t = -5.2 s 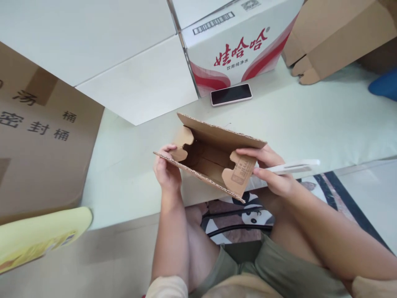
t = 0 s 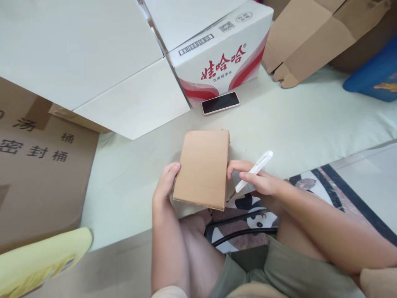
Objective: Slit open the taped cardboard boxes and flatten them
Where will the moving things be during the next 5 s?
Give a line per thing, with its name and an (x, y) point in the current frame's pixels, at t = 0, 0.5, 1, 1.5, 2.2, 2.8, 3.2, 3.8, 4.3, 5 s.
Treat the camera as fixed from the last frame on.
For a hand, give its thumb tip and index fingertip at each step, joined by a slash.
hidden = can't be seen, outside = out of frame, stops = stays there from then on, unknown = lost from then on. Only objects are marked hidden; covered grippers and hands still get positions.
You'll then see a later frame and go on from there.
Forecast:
left hand: (180, 162)/(184, 169) (181, 163)/(182, 167) (181, 163)/(184, 164) (181, 163)/(183, 164) (181, 162)/(182, 168) (181, 161)/(186, 161) stops
right hand: (239, 174)/(232, 182) (238, 176)/(231, 184) (238, 177)/(231, 183) (237, 178)/(232, 183) (234, 179)/(234, 183) (234, 180)/(233, 184) (234, 180)/(234, 184) (236, 178)/(234, 183) stops

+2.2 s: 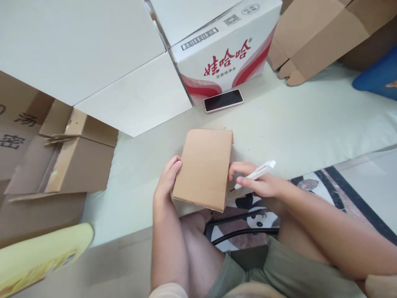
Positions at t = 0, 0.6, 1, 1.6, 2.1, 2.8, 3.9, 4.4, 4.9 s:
left hand: (182, 161)/(183, 166) (182, 160)/(187, 159) stops

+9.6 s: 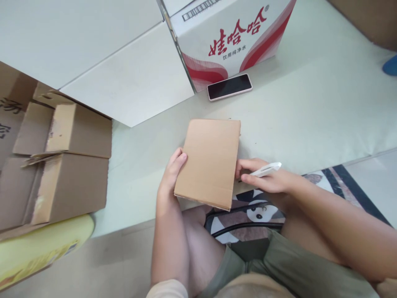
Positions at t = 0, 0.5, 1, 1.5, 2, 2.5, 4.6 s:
small brown cardboard box: (208, 162) (208, 163) (208, 163) (208, 162) (208, 163) (208, 163) (206, 154)
white utility knife: (261, 172) (259, 171) (260, 170) (260, 170) (260, 170) (260, 170) (272, 176)
right hand: (240, 178)/(241, 180) (240, 177)/(241, 180) (241, 177)/(242, 180) (241, 176)/(241, 179) (241, 177)/(240, 180) (240, 177)/(241, 179) (270, 173)/(228, 173)

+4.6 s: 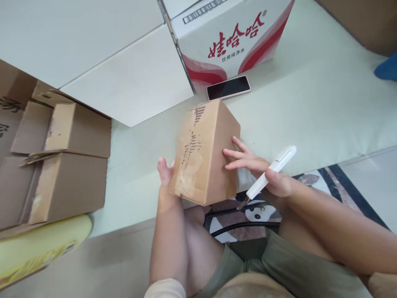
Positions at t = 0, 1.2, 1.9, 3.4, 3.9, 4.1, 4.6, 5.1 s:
small brown cardboard box: (205, 153) (209, 151) (221, 157) (218, 171) (218, 175) (222, 179) (229, 186) hidden
white utility knife: (269, 174) (275, 153) (284, 155) (276, 157) (279, 151) (283, 149) (290, 150) (288, 151)
right hand: (267, 171)/(227, 172) (279, 137)/(241, 140) (293, 142)/(249, 152) (284, 142)/(242, 156) (296, 129)/(252, 148) (302, 129)/(256, 148) (274, 142)/(258, 148) (265, 148)/(255, 151)

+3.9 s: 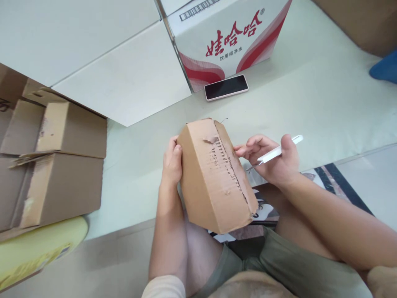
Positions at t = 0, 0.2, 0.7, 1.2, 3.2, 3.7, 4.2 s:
small brown cardboard box: (216, 175) (220, 180) (227, 187) hidden (231, 193) stops
white utility knife: (277, 151) (281, 149) (288, 150) (286, 151) (285, 150) stops
right hand: (294, 129)/(250, 148) (300, 129)/(254, 148) (272, 142)/(256, 148) (263, 148)/(253, 151) (265, 148)/(253, 154) (267, 146)/(254, 154) (272, 141)/(254, 153)

